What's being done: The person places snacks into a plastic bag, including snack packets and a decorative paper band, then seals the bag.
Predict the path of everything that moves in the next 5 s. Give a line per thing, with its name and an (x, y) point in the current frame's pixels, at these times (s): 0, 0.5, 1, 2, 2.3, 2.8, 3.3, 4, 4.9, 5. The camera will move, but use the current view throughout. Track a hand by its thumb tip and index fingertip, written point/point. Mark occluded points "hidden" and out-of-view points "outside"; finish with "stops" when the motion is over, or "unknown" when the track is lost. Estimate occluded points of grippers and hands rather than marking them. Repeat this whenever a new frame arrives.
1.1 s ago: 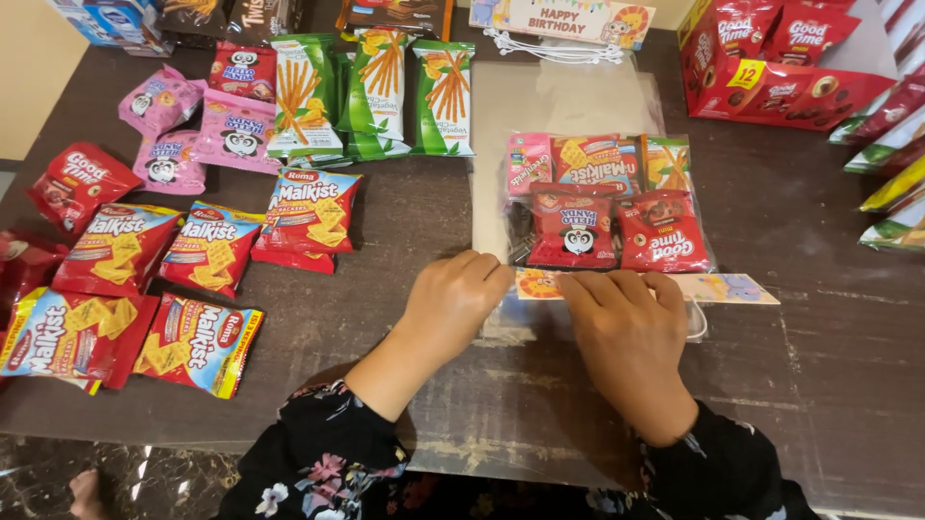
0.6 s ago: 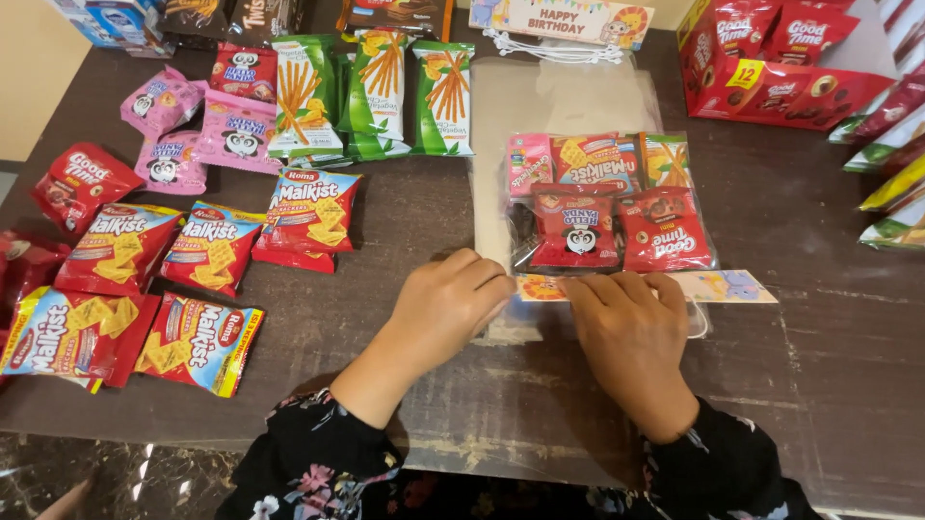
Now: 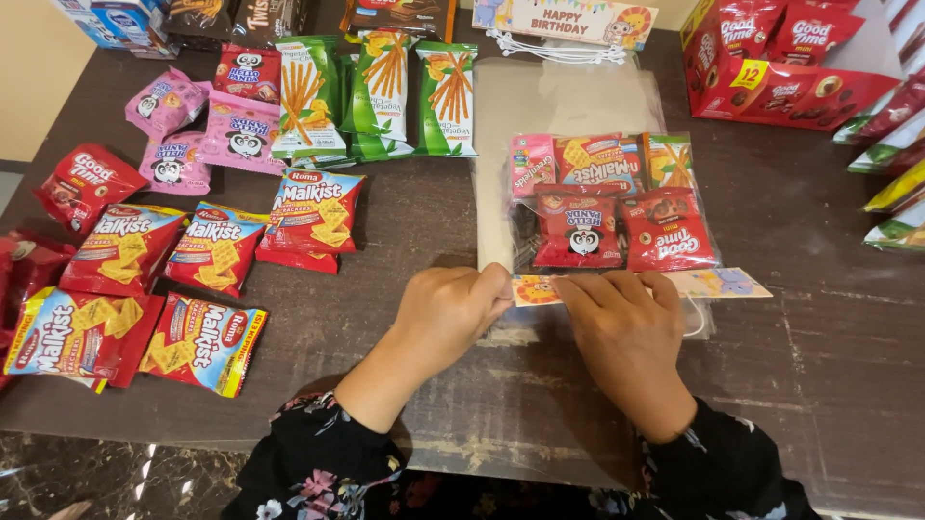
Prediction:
Happy Birthday paper band with string handle: (642, 286) (639, 288) (640, 287) (638, 289) (637, 295) (634, 296) (631, 295) (630, 299) stops
left hand: (514, 298)/(495, 297) (504, 304)/(495, 291) (508, 299)/(505, 298) (520, 299)/(519, 299) (518, 307)/(517, 307) (521, 312)/(514, 314) (515, 310)/(510, 314) (508, 314)/(505, 321) (504, 334)/(512, 280) (505, 335)/(517, 279)
right hand: (576, 283)/(561, 292) (572, 283)/(560, 293) (571, 281)/(559, 290) (685, 316)/(680, 298) (755, 321)/(757, 284) (742, 316)/(744, 286) (741, 314)/(745, 289) (668, 306)/(651, 299) (669, 297)/(653, 299) (669, 297)/(652, 299)

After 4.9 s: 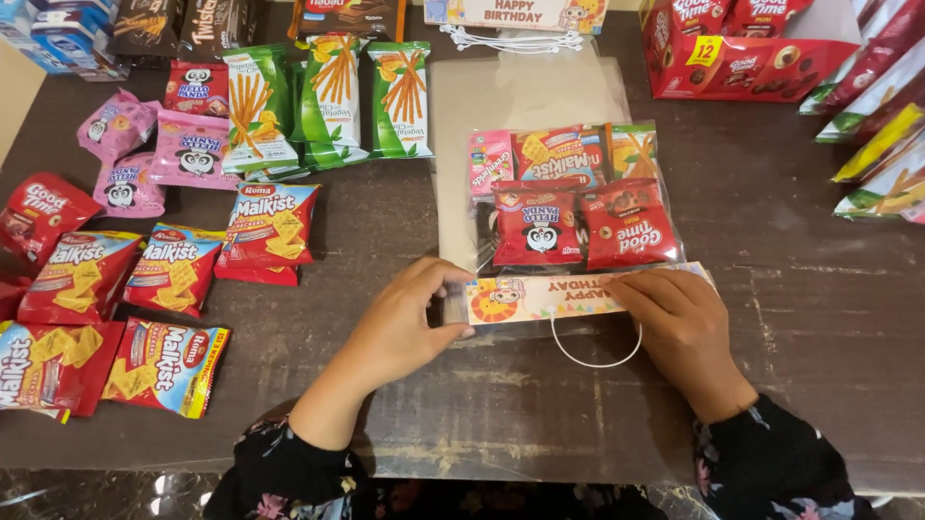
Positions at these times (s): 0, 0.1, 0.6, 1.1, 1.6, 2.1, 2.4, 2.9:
clear plastic bag of snacks: (572, 209) (571, 209) (573, 208) (576, 211) (574, 213) (540, 237) (532, 236) (527, 223)
Happy Birthday paper band with string handle: (588, 295) (587, 294) (588, 291) (588, 292) (587, 296) (475, 286) (461, 280) (460, 289)
left hand: (463, 335)/(467, 280) (464, 336)/(471, 278) (472, 302)/(475, 300) (574, 304)/(577, 301) (579, 288)/(570, 295) (458, 277)/(445, 255) (464, 318)/(442, 289) (469, 272)/(468, 273)
right hand: (625, 286)/(610, 289) (625, 286)/(609, 289) (617, 289)/(609, 287) (622, 288)/(615, 293) (645, 292)/(647, 291) (542, 351)/(541, 336) (531, 340)/(524, 334) (522, 412)/(501, 321)

